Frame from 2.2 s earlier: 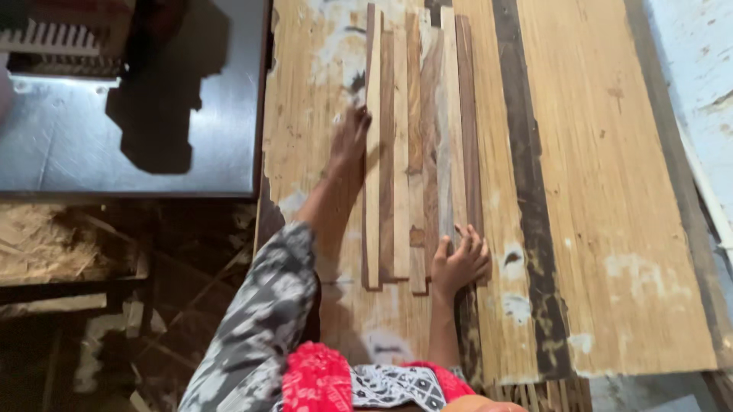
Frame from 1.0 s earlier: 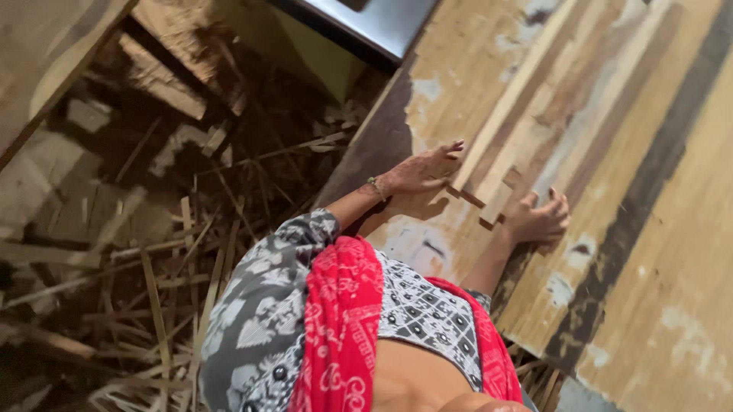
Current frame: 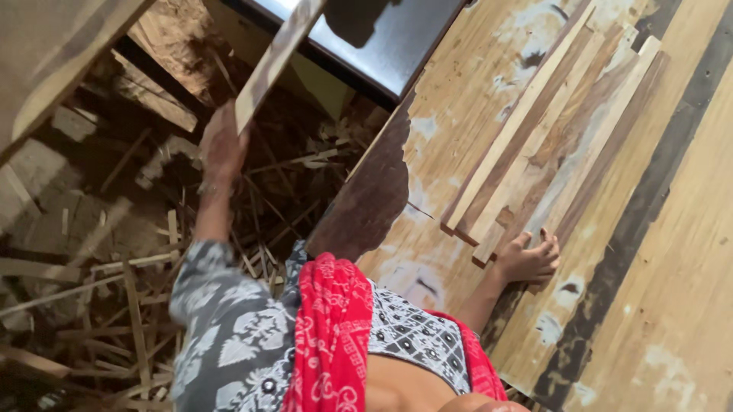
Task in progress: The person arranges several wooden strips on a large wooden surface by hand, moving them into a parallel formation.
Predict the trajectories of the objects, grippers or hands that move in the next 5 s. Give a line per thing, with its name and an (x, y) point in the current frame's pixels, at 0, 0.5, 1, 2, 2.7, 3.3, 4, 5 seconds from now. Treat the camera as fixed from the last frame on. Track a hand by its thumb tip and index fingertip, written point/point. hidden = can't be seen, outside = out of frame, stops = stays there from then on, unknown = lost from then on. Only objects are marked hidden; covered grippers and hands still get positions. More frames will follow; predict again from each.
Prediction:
pale wooden strip with a dark brown patch: (278, 55) (390, 43) hidden hidden hidden hidden hidden (502, 151)
left hand: (245, 129)/(233, 103) (360, 90)/(349, 59) (480, 171)/(494, 152) (447, 197)/(457, 189) (450, 196)/(455, 192) (451, 182)/(450, 179) unknown

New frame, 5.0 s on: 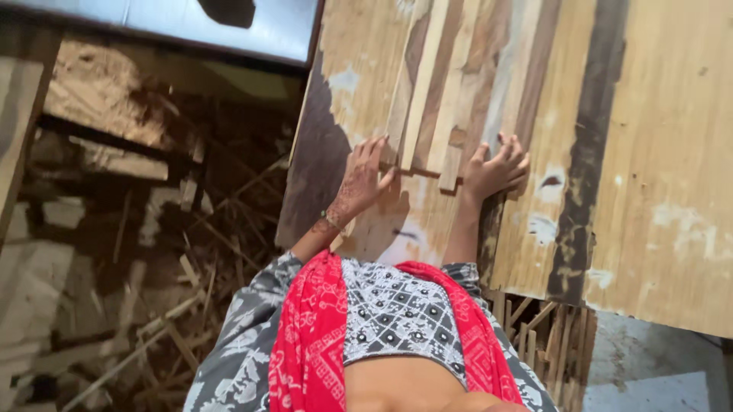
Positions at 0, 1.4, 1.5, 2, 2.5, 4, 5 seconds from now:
pale wooden strip with a dark brown patch: (407, 74) (387, 30) stops
pale wooden strip with dark knots: hidden hidden hidden hidden (44, 3) (377, 50) (370, 52)
left hand: (392, 173)/(381, 136) (261, 135)/(254, 111) (239, 121)/(229, 96) (148, 13)/outside (91, 27)/(47, 7) (355, 138)/(349, 120) (371, 120)/(368, 106)

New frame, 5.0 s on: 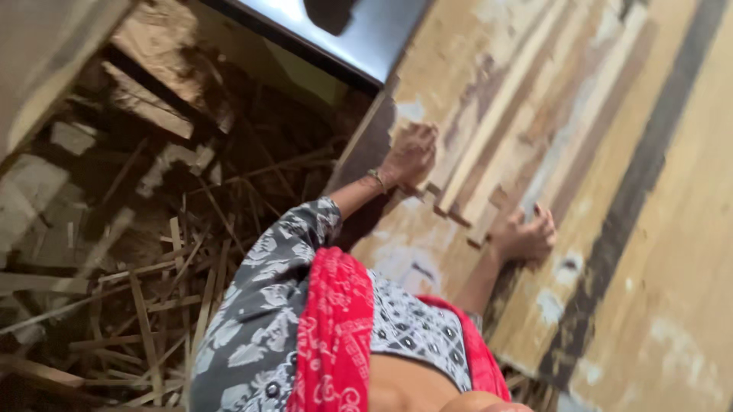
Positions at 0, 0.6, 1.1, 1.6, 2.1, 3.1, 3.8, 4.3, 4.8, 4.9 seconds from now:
left hand: (429, 154)/(429, 142) (381, 113)/(388, 96) (377, 163)/(373, 138) (348, 185)/(337, 165) (395, 204)/(383, 174) (415, 196)/(412, 167) (414, 174)/(411, 153) (407, 189)/(411, 167) (433, 145)/(430, 114) (432, 147)/(430, 116)
right hand: (521, 213)/(536, 210) (528, 216)/(541, 213) (525, 205)/(540, 200) (514, 204)/(530, 199) (511, 213)/(530, 211) (521, 214)/(548, 214) (568, 208)/(552, 219) (550, 244)/(548, 235) (539, 221)/(553, 212) (539, 220)/(549, 211)

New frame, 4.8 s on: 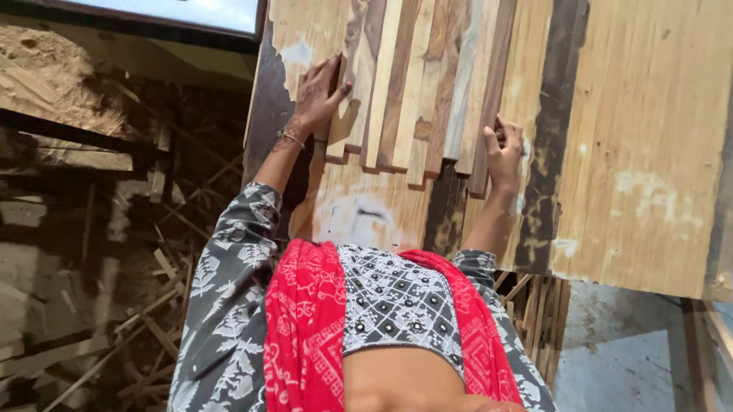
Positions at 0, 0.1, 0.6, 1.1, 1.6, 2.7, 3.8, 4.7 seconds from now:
left hand: (352, 83)/(337, 48) (352, 87)/(338, 50) (334, 76)/(327, 57) (325, 75)/(321, 59) (322, 75)/(322, 61) (344, 87)/(343, 59) (35, 19)/outside (193, 119)/(180, 121)
right hand: (487, 130)/(499, 115) (487, 129)/(495, 115) (486, 124)/(492, 113) (492, 123)/(492, 119) (487, 126)/(490, 119) (480, 129)/(508, 115) (484, 132)/(503, 120) (476, 157)/(497, 147)

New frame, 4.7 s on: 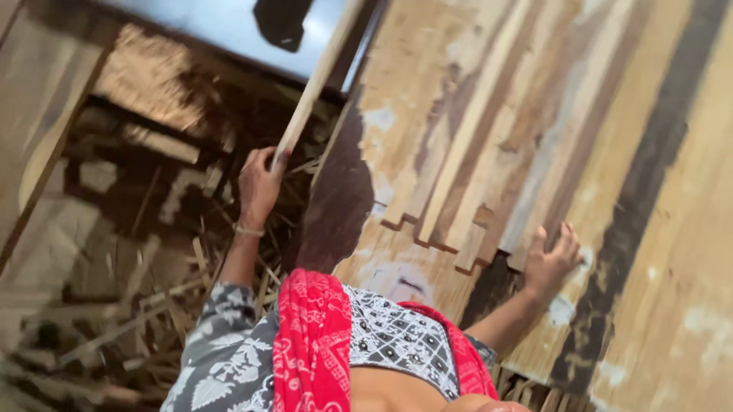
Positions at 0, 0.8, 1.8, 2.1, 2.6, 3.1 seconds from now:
long plain pale wooden strip: (320, 74) (411, 102) (428, 37) outside outside hidden
left hand: (286, 150)/(275, 149) (367, 194)/(353, 174) (404, 141)/(406, 116) (421, 85)/(424, 62) (465, 5)/outside (414, 169)/(411, 136)
right hand: (540, 231)/(565, 225) (545, 228)/(567, 221) (542, 208)/(564, 201) (538, 220)/(561, 215) (541, 226)/(562, 224) (537, 229)/(556, 225)

